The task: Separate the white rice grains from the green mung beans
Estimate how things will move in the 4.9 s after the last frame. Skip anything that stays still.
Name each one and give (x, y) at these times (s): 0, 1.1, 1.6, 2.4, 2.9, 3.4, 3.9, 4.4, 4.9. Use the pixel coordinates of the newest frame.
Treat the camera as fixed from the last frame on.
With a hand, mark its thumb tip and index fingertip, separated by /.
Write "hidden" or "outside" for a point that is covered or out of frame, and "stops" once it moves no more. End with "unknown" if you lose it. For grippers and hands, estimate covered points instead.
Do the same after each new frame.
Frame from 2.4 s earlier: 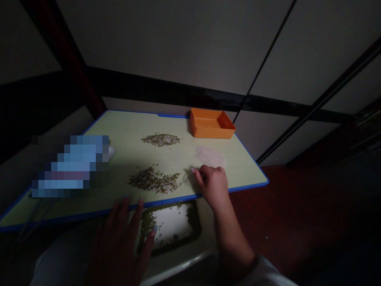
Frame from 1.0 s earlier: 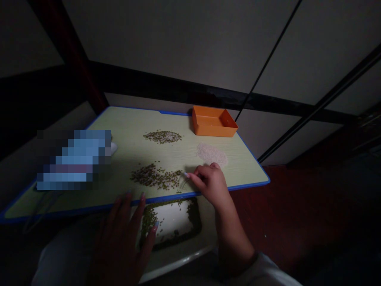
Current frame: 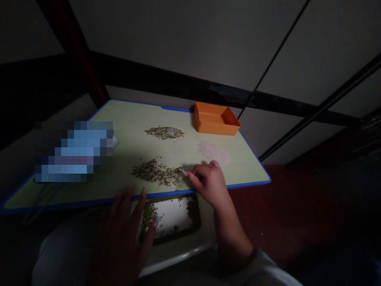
right hand: (184, 173)/(192, 181) (184, 173)/(190, 181) (187, 171)/(193, 180) (193, 166)/(197, 175) (190, 166)/(194, 174) (190, 167)/(195, 176) (189, 171)/(195, 180) (187, 173)/(194, 182) (184, 174)/(191, 183)

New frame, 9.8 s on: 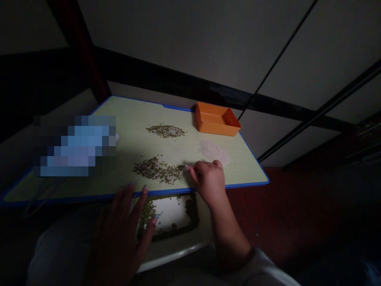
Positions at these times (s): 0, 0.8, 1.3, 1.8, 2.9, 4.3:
right hand: (188, 167)/(193, 174) (202, 157)/(205, 163) (199, 155)/(203, 161) (192, 152)/(197, 159) (193, 164)/(197, 171) (192, 167)/(200, 175)

